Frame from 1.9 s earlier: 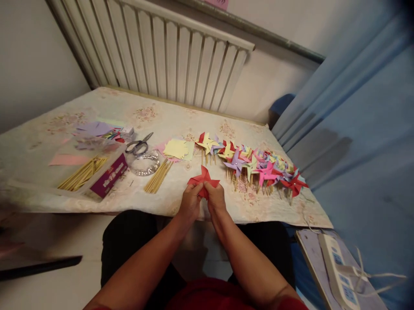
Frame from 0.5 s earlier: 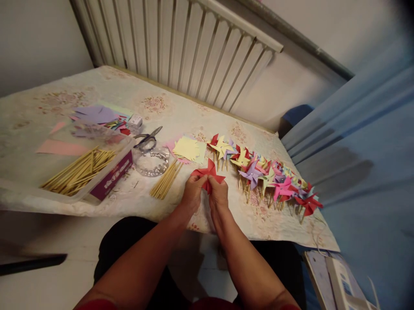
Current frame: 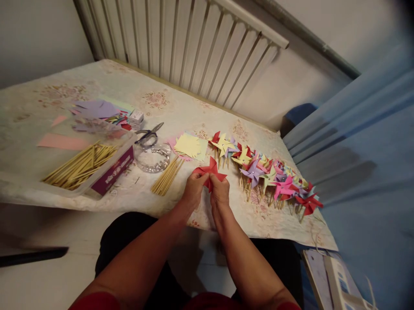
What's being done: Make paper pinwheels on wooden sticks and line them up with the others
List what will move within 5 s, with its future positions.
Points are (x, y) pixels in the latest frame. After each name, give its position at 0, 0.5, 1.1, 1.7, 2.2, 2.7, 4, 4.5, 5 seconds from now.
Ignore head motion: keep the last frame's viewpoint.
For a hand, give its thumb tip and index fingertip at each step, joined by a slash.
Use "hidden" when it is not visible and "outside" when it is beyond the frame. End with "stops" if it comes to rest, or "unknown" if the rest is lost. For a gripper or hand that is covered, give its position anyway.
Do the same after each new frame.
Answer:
right hand: (211, 174)/(213, 176) (212, 175)/(214, 177) (221, 188)/(219, 180) (219, 187)/(212, 182) (216, 179)/(214, 183) (214, 179)/(215, 184) (215, 178)/(216, 185) (215, 178)/(218, 185) (225, 175)/(227, 174)

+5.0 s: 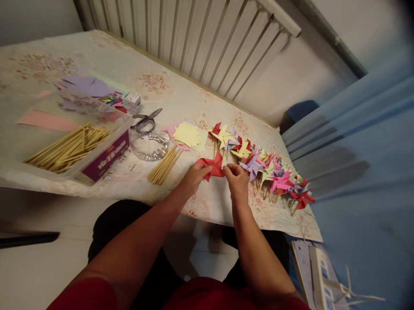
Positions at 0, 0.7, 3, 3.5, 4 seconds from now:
right hand: (225, 167)/(226, 167) (216, 173)/(216, 175) (204, 151)/(204, 152) (219, 194)/(216, 196) (219, 194)/(215, 196)

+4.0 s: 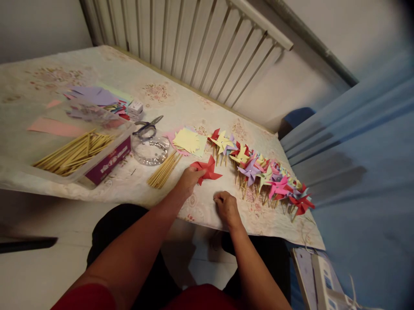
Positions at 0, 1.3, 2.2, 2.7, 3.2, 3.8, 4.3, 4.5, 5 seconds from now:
right hand: (218, 199)/(214, 200) (220, 199)/(217, 201) (211, 173)/(208, 175) stops

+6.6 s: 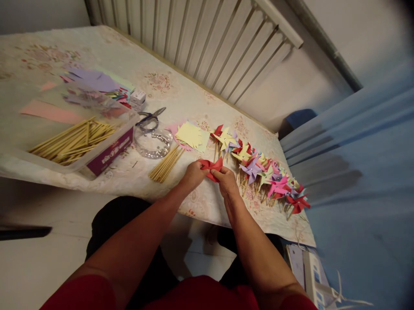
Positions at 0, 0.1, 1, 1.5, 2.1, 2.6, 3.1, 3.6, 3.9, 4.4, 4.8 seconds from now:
right hand: (210, 170)/(211, 169) (210, 170)/(211, 169) (211, 171)/(211, 169) (210, 171)/(212, 171) (212, 170)/(213, 172) (213, 170)/(213, 171) (212, 171)/(213, 171) (222, 181)/(220, 182) (218, 184)/(214, 186) stops

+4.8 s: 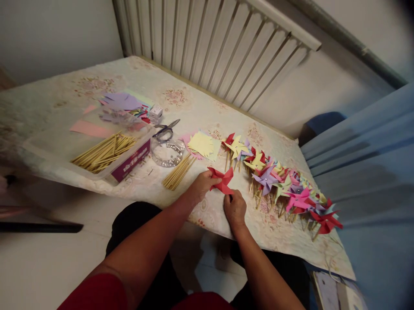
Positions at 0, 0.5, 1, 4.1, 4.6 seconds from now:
red paper pinwheel: (223, 181) (223, 180) (223, 180) hidden (208, 203)
wooden stick: hidden hidden hidden (180, 187) (201, 193)
right hand: (229, 194)/(225, 193) (229, 194)/(226, 193) (229, 194)/(225, 192) (201, 174)/(197, 172) unknown

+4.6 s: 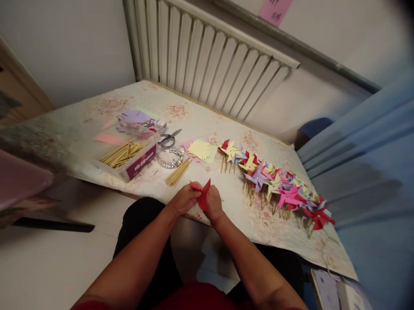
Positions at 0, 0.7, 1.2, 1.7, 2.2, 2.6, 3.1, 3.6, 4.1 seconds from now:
red paper pinwheel: (202, 195) (198, 191) (199, 191) (199, 190) (199, 190) (199, 191) (199, 190) (203, 191) (209, 203)
wooden stick: (199, 191) (225, 199) (224, 199) (225, 199) (225, 200) (225, 199) (225, 200) (225, 200) (242, 201)
left hand: (203, 194)/(200, 191) (200, 191)/(195, 186) (200, 190)/(195, 186) (199, 191)/(196, 186) (199, 191)/(195, 186) (199, 191)/(195, 186) (199, 191)/(195, 186) (203, 191)/(200, 186) (210, 205)/(205, 202)

